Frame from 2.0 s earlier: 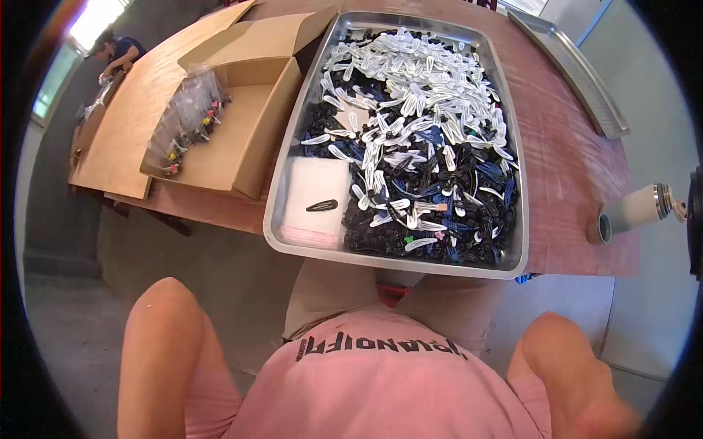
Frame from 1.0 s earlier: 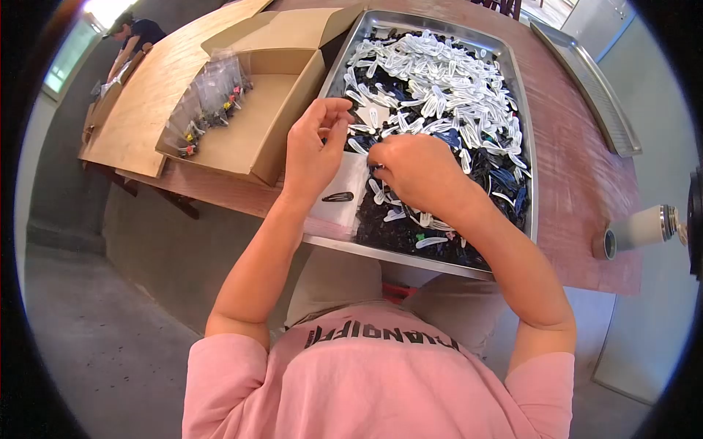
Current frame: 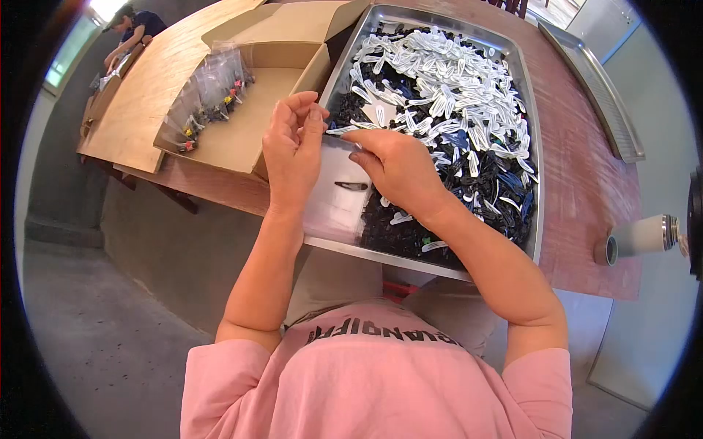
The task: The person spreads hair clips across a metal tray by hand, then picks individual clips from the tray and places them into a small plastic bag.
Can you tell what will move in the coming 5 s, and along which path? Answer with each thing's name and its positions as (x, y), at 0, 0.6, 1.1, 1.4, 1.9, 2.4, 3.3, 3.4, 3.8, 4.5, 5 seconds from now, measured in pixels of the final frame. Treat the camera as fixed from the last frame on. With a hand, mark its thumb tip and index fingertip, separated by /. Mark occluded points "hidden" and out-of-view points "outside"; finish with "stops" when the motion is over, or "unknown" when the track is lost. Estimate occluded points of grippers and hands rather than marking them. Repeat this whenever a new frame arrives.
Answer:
small clear plastic bag: (336, 184) (369, 127) (457, 114) (480, 71) (448, 75) (451, 91) (443, 98) (443, 100) (455, 101) (449, 98) (434, 99)
large black snap hair clip: (351, 185) (353, 202) stops
left hand: (317, 112)/(316, 98) (284, 107)/(286, 94) (405, 107)/(426, 81) (436, 91)/(428, 91) (432, 117)/(407, 110) (444, 138)/(430, 94) (431, 142)/(426, 133) (431, 145)/(427, 135) (439, 143)/(444, 75) (418, 131)/(432, 95) (419, 128)/(421, 98)
right hand: (352, 154)/(348, 141) (394, 115)/(397, 113) (465, 97)/(459, 104) (491, 90)/(486, 86) (453, 122)/(444, 100) (441, 127)/(441, 122) (441, 133)/(442, 114) (434, 140)/(434, 125) (454, 118)/(456, 119) (447, 140)/(421, 111) (479, 108)/(476, 111)

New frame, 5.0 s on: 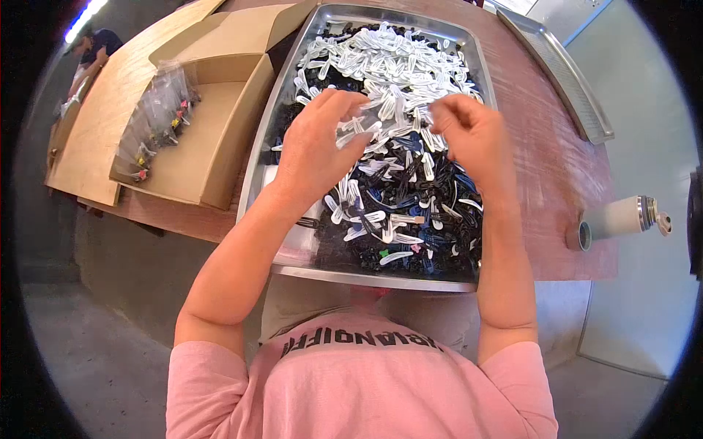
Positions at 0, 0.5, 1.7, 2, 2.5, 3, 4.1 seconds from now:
black snap hair clip: hidden (378, 177) (338, 136) (336, 134) (337, 134) hidden hidden
black snap hair clip: hidden hidden hidden hidden hidden (413, 109) (342, 127)
right hand: (429, 110)/(427, 112) (385, 184)/(382, 170) (417, 151)/(415, 142) (409, 186)/(406, 172) (406, 173)/(407, 166) (433, 108)/(431, 108) (396, 152)/(398, 144)

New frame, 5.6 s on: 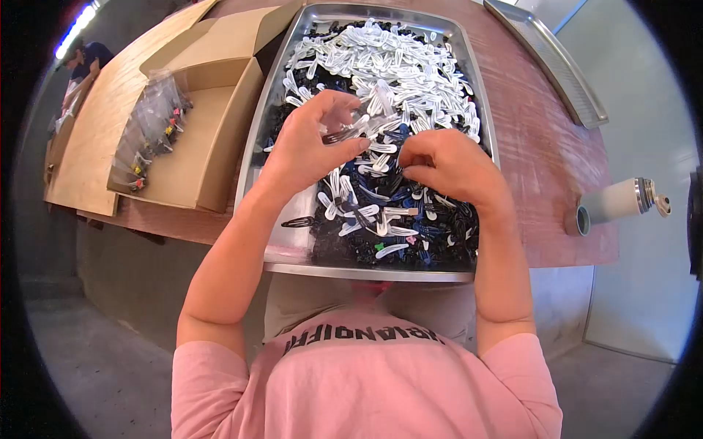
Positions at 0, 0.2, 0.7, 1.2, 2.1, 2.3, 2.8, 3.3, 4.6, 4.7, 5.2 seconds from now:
small clear plastic bag: (356, 115) (354, 117) (356, 117) (356, 117) (370, 131) (372, 130) (349, 110) (350, 110) (355, 120) (359, 123) (365, 121)
black snap hair clip: (338, 135) (337, 135) (338, 137) (338, 137) (351, 147) hidden hidden hidden hidden hidden hidden
blue snap hair clip: hidden hidden hidden hidden (381, 124) (354, 135) (334, 118) (334, 119) (338, 124) (343, 127) (345, 132)
left hand: (365, 146)/(355, 107) (362, 144)/(352, 105) (362, 145)/(352, 109) (361, 144)/(351, 108) (373, 162)/(368, 117) (377, 159)/(371, 117) (367, 137)/(358, 103) (366, 138)/(356, 105) (361, 141)/(349, 99) (365, 148)/(355, 106) (374, 143)/(363, 99)
right hand: (411, 171)/(408, 163) (410, 197)/(407, 179) (401, 192)/(396, 182) (403, 189)/(398, 182) (412, 122)/(413, 110) (429, 112)/(429, 101) (371, 191)/(364, 181) (365, 208)/(362, 193) (403, 141)/(402, 126) (411, 126)/(416, 109) (421, 117)/(425, 101)

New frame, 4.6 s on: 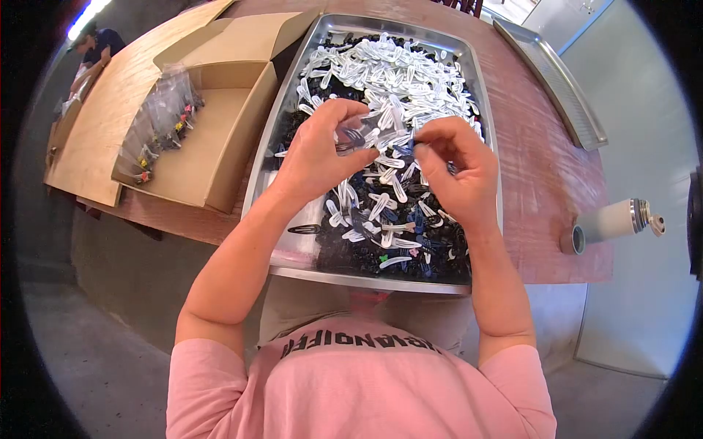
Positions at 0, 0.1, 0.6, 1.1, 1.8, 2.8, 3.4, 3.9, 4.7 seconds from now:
small clear plastic bag: (369, 133) (373, 136) (381, 135) (359, 111) (360, 116) (363, 123) (380, 147) (365, 126) (387, 144)
blue snap hair clip: (353, 136) (357, 139) (361, 144) (337, 125) (344, 131) (345, 137) (364, 155) (353, 144) hidden
dark snap hair clip: hidden hidden hidden hidden hidden hidden (401, 139) (358, 144) (368, 154)
left hand: (374, 154)/(365, 112) (377, 161)/(370, 120) (388, 157)/(379, 113) (370, 139)/(356, 98) (373, 144)/(361, 104) (374, 148)/(365, 107) (384, 172)/(380, 126) (385, 159)/(386, 123) (376, 167)/(382, 128)
right hand: (416, 157)/(416, 143) (424, 144)/(430, 127) (434, 135)/(439, 120) (407, 152)/(408, 143) (346, 254)/(333, 241) (353, 243)/(350, 237) (419, 146)/(423, 138) (435, 139)/(438, 130) (370, 190)/(356, 166)

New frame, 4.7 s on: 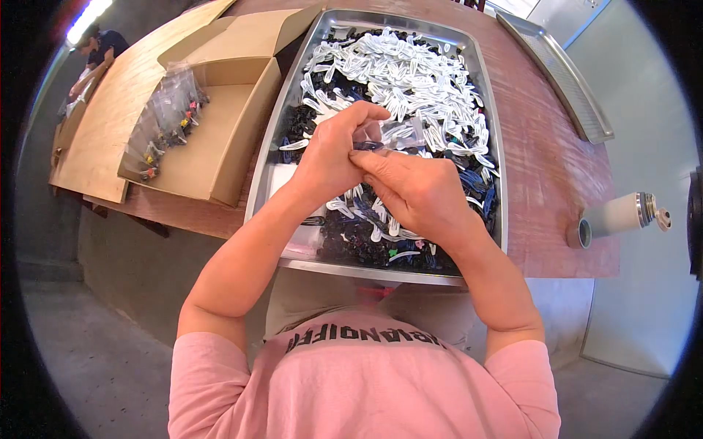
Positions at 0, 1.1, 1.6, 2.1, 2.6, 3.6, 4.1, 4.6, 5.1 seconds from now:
small clear plastic bag: (389, 135) (384, 134) (385, 140) (380, 137) (391, 137) (319, 104) (320, 97) (339, 105) (347, 111)
left hand: (379, 158)/(384, 119) (385, 157)/(384, 115) (390, 161)/(388, 112) (389, 159)/(384, 111) (401, 178)/(391, 114) (323, 116)/(380, 91) (348, 104)/(360, 88) (362, 116)/(371, 98) (365, 121)/(374, 103)
right hand: (373, 180)/(357, 156) (394, 160)/(398, 150) (411, 142)/(421, 127) (399, 154)/(404, 141) (424, 149)/(427, 143) (427, 131)/(438, 112) (411, 152)/(411, 140) (456, 126)/(459, 118) (453, 137)/(462, 132)

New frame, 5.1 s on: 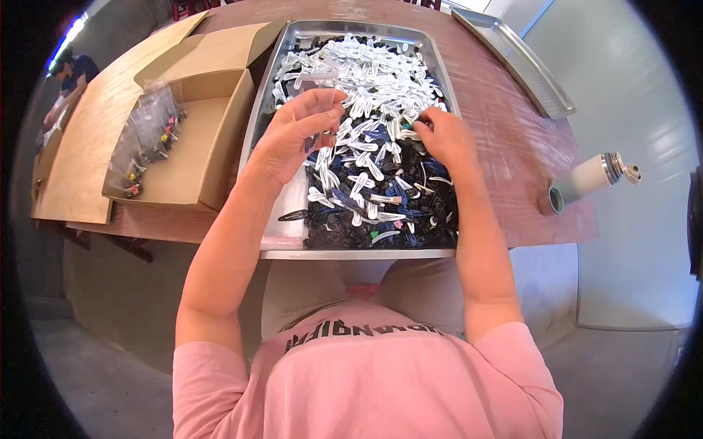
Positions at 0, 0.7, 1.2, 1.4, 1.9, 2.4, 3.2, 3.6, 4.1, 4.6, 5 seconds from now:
small clear plastic bag: (320, 108) (320, 100) (324, 114) (323, 108) (327, 101) (331, 107) (339, 110) (338, 109) (338, 111) (354, 129) (355, 134)
hair clip with teal flower: (376, 124) (376, 124) (369, 136) (369, 132) (361, 143) (368, 120) hidden hidden hidden (332, 142) (337, 147)
dark hair clip with teal flower: hidden hidden hidden hidden hidden hidden hidden (399, 121) (391, 134) (398, 104) (370, 119)
left hand: (337, 114)/(343, 99) (335, 112)/(340, 97) (344, 125)/(346, 107) (345, 125)/(345, 109) (342, 121)/(345, 108) (346, 125)/(346, 109) (357, 134)/(350, 112) (354, 135)/(349, 110) (354, 135)/(350, 112) (358, 152)/(353, 122) (363, 157)/(356, 123)
right hand: (417, 125)/(425, 120) (376, 134)/(374, 116) (381, 140)/(376, 125) (378, 142)/(373, 129) (369, 149)/(365, 139) (375, 121)/(379, 119) (397, 144)/(399, 136) (399, 164)/(399, 151) (398, 140)/(396, 134) (407, 103)/(407, 94) (385, 118)/(385, 107)

